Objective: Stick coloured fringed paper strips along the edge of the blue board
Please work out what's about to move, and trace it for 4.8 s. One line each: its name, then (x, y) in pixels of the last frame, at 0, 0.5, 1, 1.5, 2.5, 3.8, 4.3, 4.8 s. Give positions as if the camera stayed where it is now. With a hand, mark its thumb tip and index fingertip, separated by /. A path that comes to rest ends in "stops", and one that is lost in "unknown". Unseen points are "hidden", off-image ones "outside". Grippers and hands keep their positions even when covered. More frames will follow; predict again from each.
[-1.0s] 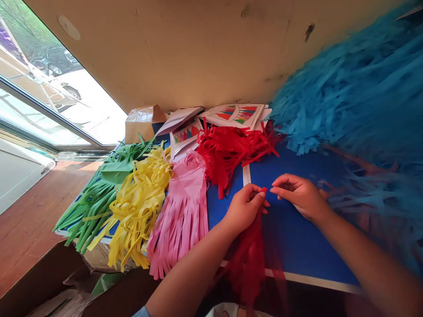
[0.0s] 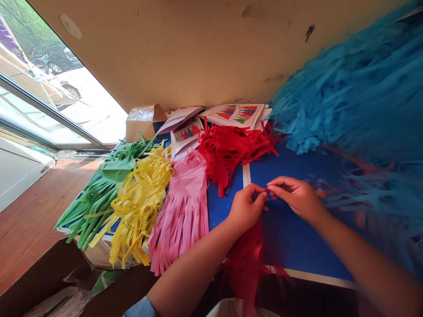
red paper tassel: (248, 254) (249, 253) (248, 253) (248, 253) (246, 253) (253, 248) (382, 304) hidden
left hand: (266, 193)/(267, 196) (265, 194)/(266, 196) (267, 196)/(268, 198) (270, 195)/(268, 198) (275, 199)/(269, 190) (274, 201)/(273, 204) (277, 200)/(274, 198) (277, 202)/(274, 201)
right hand: (268, 187)/(267, 186) (267, 190)/(266, 187) (268, 191)/(267, 190) (271, 188)/(273, 188) (273, 189)/(274, 193) (285, 189)/(279, 188) unknown

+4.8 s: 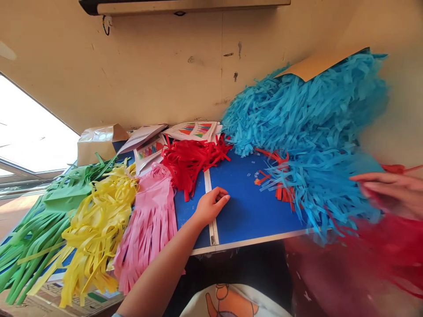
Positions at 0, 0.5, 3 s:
red paper tassel: (387, 247) (288, 203) (281, 228)
orange paper tassel: (283, 176) hidden (352, 227)
left hand: (228, 196)/(227, 196) (226, 194)/(226, 195) (279, 203)/(278, 204)
right hand: (362, 182)/(353, 180) (285, 152)/(284, 155) (324, 205)/(311, 195)

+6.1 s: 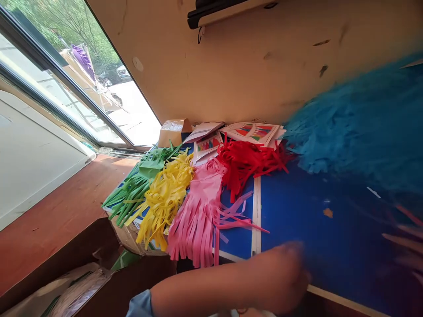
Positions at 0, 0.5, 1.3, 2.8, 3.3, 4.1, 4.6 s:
pink fringed paper sheet: (204, 195) (204, 195) (190, 192) (194, 83) (292, 123) (300, 224) (333, 204)
left hand: (311, 278)/(310, 245) (197, 234)/(205, 224) (220, 247)/(230, 226) (216, 195)/(207, 174) (207, 176)/(203, 158) (296, 263)/(295, 240) (268, 262)/(275, 248)

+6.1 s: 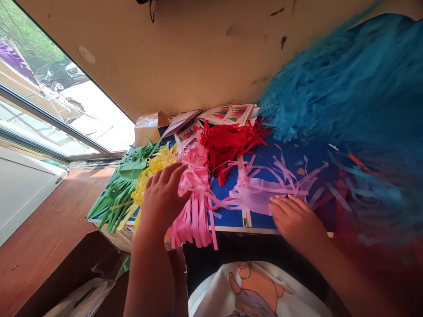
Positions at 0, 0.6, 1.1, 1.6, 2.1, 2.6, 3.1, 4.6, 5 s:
pink fringed paper sheet: (261, 195) (270, 199) (269, 195) (267, 198) (268, 201) (269, 212) (270, 206) (272, 207) (272, 211)
left hand: (186, 183)/(184, 165) (254, 211)/(257, 196) (250, 207)/(255, 197) (256, 215)/(259, 199) (256, 215)/(258, 198) (255, 226)/(259, 214) (261, 222)/(260, 217) (269, 234)/(270, 219) (273, 237)/(276, 217)
right hand: (276, 209)/(269, 207) (327, 214)/(326, 204) (264, 210)/(271, 198) unknown

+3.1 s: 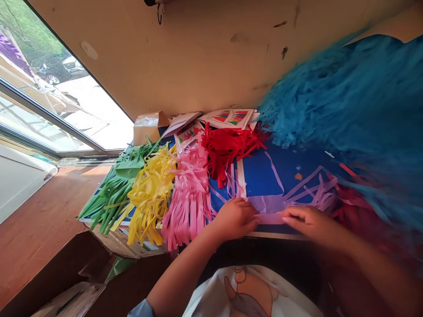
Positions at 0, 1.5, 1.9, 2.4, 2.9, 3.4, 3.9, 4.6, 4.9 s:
pink fringed paper sheet: (270, 210) (271, 211) (271, 215) (271, 209) (273, 205) (269, 211) (278, 212) (272, 221) (270, 222)
left hand: (260, 225)/(259, 220) (268, 238)/(269, 223) (272, 240)/(275, 220) (254, 209)/(250, 210) (280, 203)/(262, 182) (295, 201)/(271, 188) (271, 224)/(270, 217) (266, 239)/(265, 238) (257, 240)/(256, 240)
right hand: (283, 216)/(281, 223) (287, 236)/(274, 229) (297, 239)/(279, 231) (286, 207)/(284, 207) (282, 199)/(285, 206) (288, 201)/(286, 205) (291, 228)/(284, 226) (295, 244)/(280, 238) (296, 246)/(279, 236)

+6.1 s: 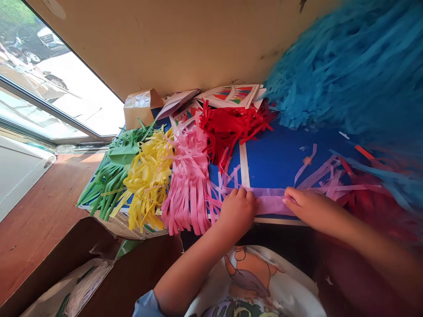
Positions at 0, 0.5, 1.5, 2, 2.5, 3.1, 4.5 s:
pink fringed paper sheet: (270, 202) (269, 199) (267, 195) (266, 194) (266, 194) (266, 193) (271, 195)
left hand: (257, 199)/(250, 201) (252, 194)/(247, 194) (244, 195)/(246, 192) (244, 193)/(245, 187) (245, 185)/(246, 184) (303, 242)/(287, 204) (265, 238)/(258, 197)
right hand: (286, 197)/(290, 205) (283, 190)/(286, 194) (284, 186)/(285, 188) (281, 185)/(283, 186) (282, 184)/(284, 181) (283, 184)/(286, 181) (285, 213)/(299, 180)

